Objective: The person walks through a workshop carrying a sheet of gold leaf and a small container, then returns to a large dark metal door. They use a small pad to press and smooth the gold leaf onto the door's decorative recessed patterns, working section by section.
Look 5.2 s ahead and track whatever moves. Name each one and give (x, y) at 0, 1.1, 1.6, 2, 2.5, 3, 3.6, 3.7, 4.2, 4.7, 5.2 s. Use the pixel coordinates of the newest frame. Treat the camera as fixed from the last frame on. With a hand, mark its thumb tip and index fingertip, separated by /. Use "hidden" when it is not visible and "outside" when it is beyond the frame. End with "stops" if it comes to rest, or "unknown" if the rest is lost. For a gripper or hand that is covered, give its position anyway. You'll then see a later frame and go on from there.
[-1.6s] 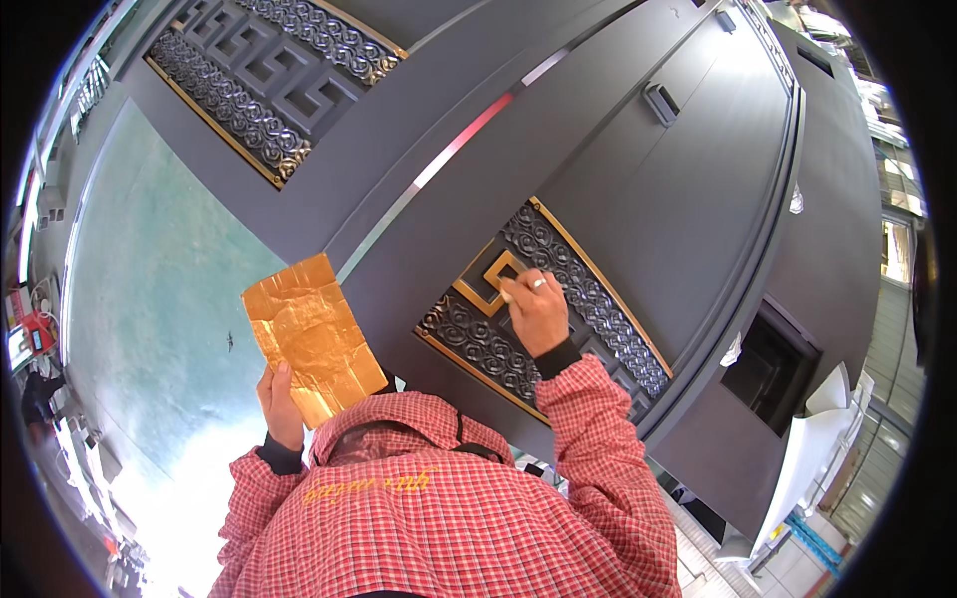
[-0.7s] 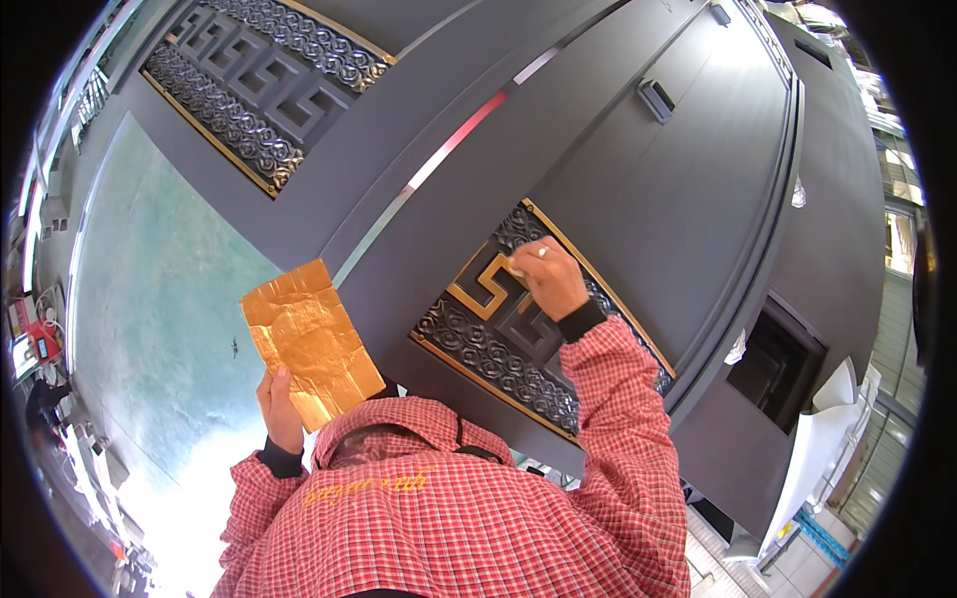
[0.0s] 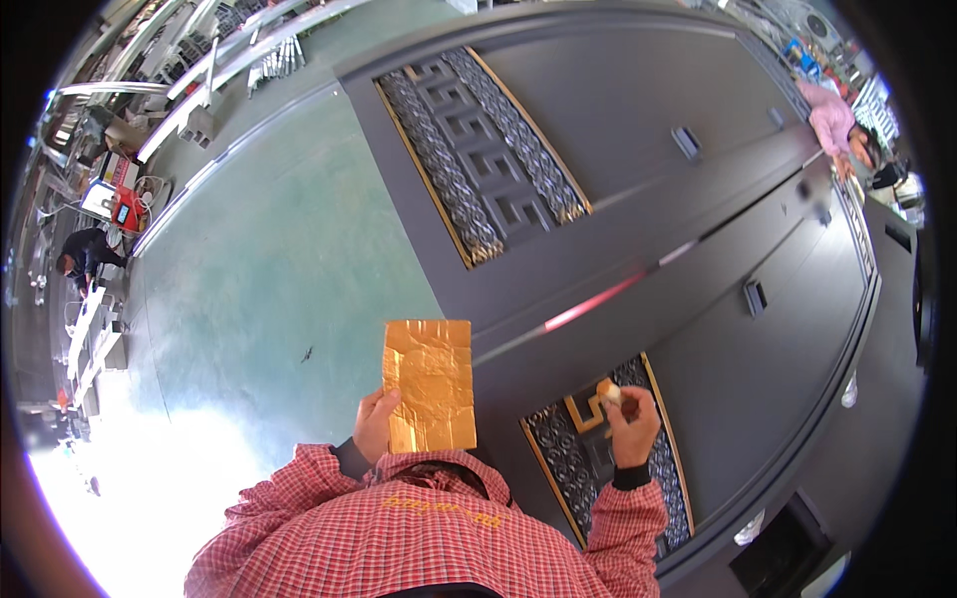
gold-coated rectangular sheet: (429, 386) (286, 175) (251, 103) (284, 49) outside outside outside outside outside outside outside
left hand: (393, 393)/(413, 383) (257, 185)/(276, 184) (230, 112)/(242, 111) (265, 52)/(277, 53) outside outside outside outside outside outside outside
right hand: (609, 405)/(621, 392) (297, 160)/(280, 164) (282, 101)/(284, 106) (327, 64)/(321, 70) (382, 20)/(378, 22) outside outside outside outside (652, 3)/(649, 3) (701, 20)/(699, 19)

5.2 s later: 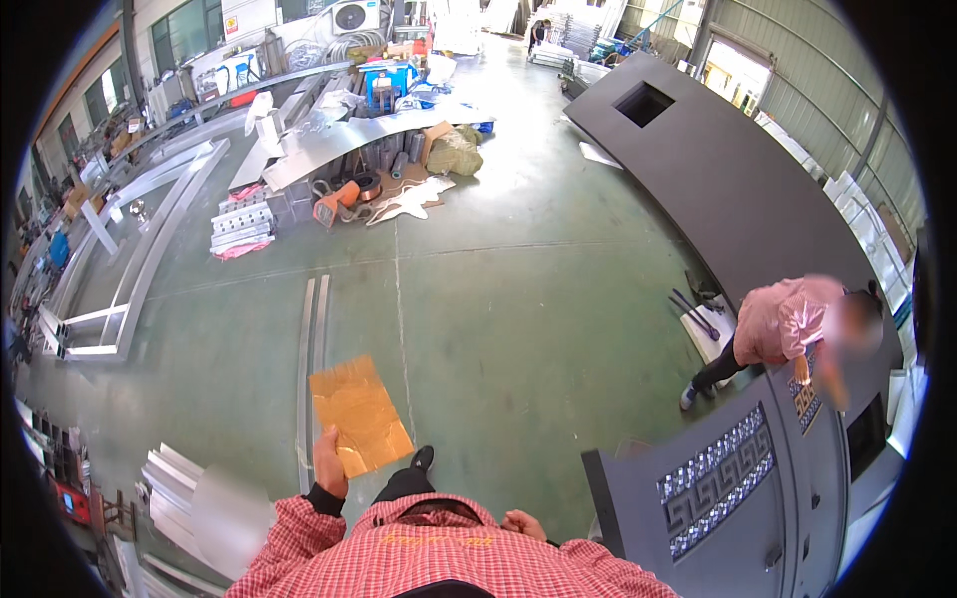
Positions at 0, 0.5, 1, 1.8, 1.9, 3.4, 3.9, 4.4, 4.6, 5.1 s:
gold-coated rectangular sheet: (360, 416) (452, 249) (506, 170) (538, 110) (536, 107) (511, 68) (489, 64) (465, 62) (461, 63) (463, 54)
left hand: (331, 429)/(346, 424) (428, 251)/(440, 253) (488, 169)/(497, 173) (527, 106)/(531, 109) (527, 104)/(531, 107) (509, 68)/(511, 70) (489, 64)/(489, 66) (472, 63)/(466, 63) (466, 63)/(460, 64) (462, 52)/(461, 55)
right hand: (506, 511)/(511, 524) (541, 397)/(544, 409) (579, 278)/(585, 286) (583, 161)/(588, 164) (583, 160)/(588, 163) (555, 97)/(558, 98) (521, 76)/(519, 78) (484, 63)/(482, 65) stops

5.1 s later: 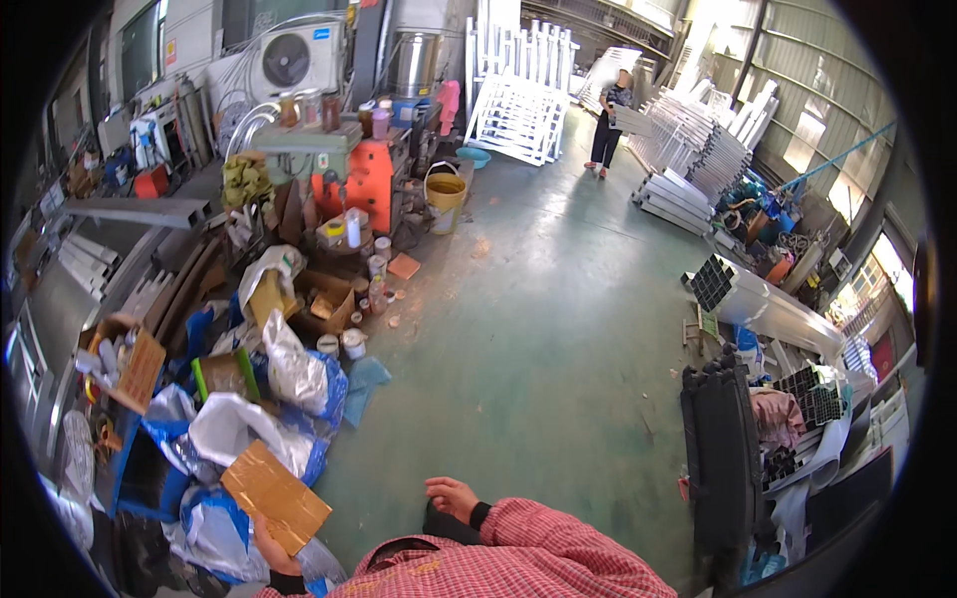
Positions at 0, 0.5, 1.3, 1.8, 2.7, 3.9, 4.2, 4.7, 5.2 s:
gold-coated rectangular sheet: (275, 496) (411, 343) (532, 219) (551, 187) (565, 159) stops
left hand: (253, 515)/(264, 501) (385, 349)/(394, 349) (517, 217)/(523, 222) (540, 185)/(543, 189) (558, 157)/(561, 160) stops
right hand: (430, 486)/(425, 481) (530, 405)/(526, 403) (597, 336)/(595, 340) (597, 227)/(596, 230) (613, 202)/(612, 203) (594, 172)/(594, 174) (592, 175)/(593, 177) (591, 174)/(592, 176) (600, 141)/(599, 142)

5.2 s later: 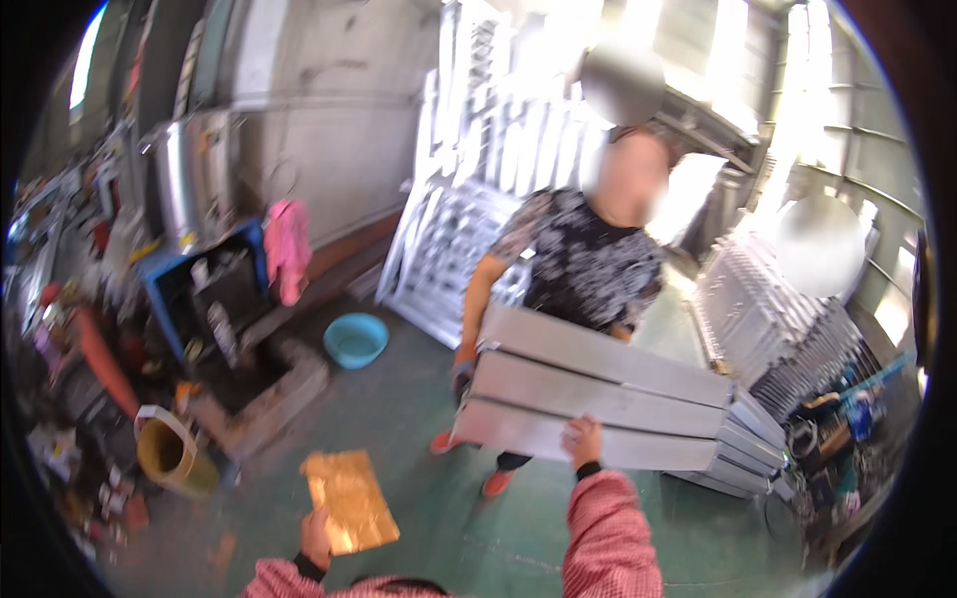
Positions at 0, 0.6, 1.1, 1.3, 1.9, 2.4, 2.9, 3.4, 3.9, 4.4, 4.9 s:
gold-coated rectangular sheet: (350, 501) (297, 554) (216, 569) (195, 566) outside hidden hidden hidden hidden hidden hidden
left hand: (323, 508)/(337, 507) (279, 569)/(292, 567) (195, 579)/(207, 577) (175, 581)/(182, 575) unknown
right hand: (574, 429)/(575, 425) (426, 548)/(433, 555) (343, 591)/outside (322, 587)/(332, 593) (195, 503)/(199, 505) (132, 515)/(134, 514) unknown

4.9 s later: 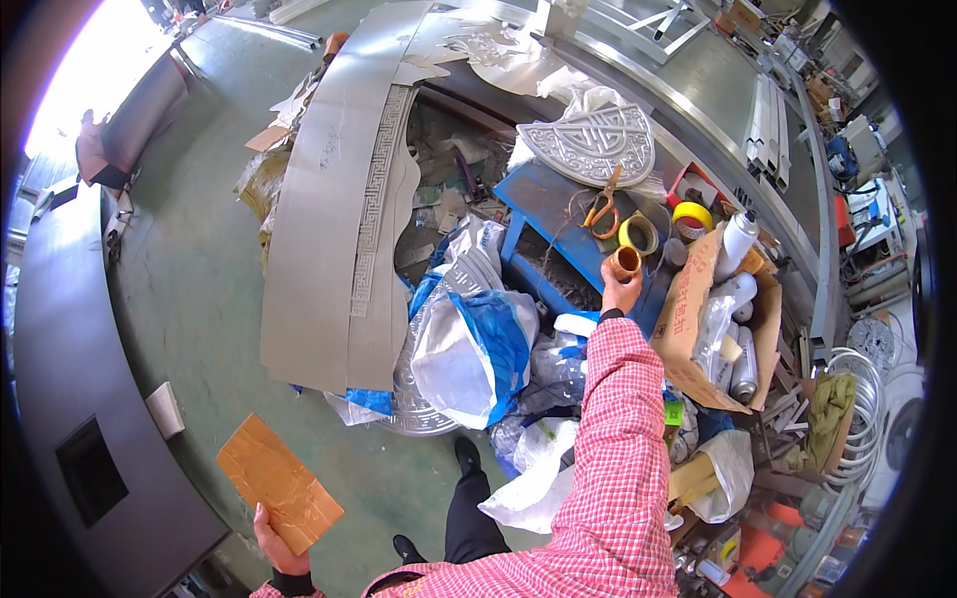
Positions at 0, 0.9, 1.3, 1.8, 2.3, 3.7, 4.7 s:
gold-coated rectangular sheet: (278, 483) (187, 495) (134, 461) (104, 372) (94, 269) (157, 78) (186, 35)
small gold paint cup: (625, 265) (205, 416) (117, 391) (78, 290) (79, 208) (162, 43) (196, 5)
left hand: (257, 507)/(268, 489) (177, 511)/(183, 500) (130, 475)/(136, 464) (98, 389)/(103, 380) (87, 279)/(93, 273) (149, 85)/(154, 83) (181, 38)/(184, 40)
right hand: (600, 263)/(631, 259) (252, 405)/(252, 369) (151, 390)/(144, 358) (108, 298)/(101, 273) (102, 213)/(101, 192) (173, 51)/(176, 42) (202, 9)/(205, 4)

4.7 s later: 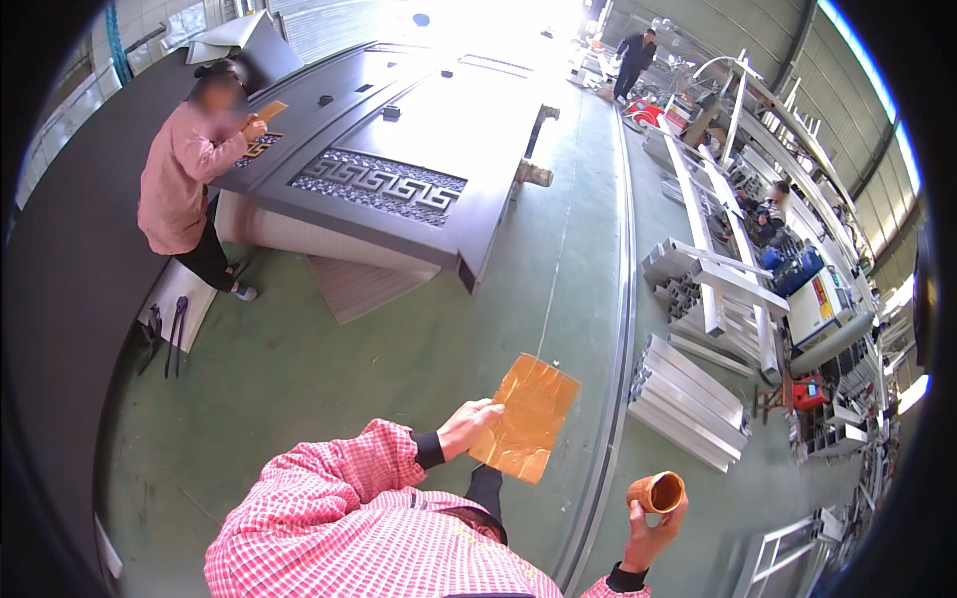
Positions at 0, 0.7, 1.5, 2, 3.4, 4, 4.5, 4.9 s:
gold-coated rectangular sheet: (525, 417) (602, 232) (619, 150) (618, 119) (565, 63) (542, 53) (519, 45) (501, 43)
small gold paint cup: (658, 495) (681, 240) (651, 144) (634, 109) (571, 56) (546, 45) (522, 37) (502, 34)
left hand: (501, 409)/(506, 411) (586, 224)/(590, 232) (609, 144)/(612, 151) (609, 114)/(612, 121) (561, 62)/(562, 66) (539, 52)/(541, 55) (516, 45)/(516, 47) (499, 43)/(498, 45)
right hand: (632, 507)/(666, 486) (670, 249)/(683, 231) (650, 151)/(653, 137) (637, 114)/(636, 103) (574, 58)/(570, 51) (549, 47)/(544, 41) (524, 38)/(519, 32) (505, 35)/(500, 29)

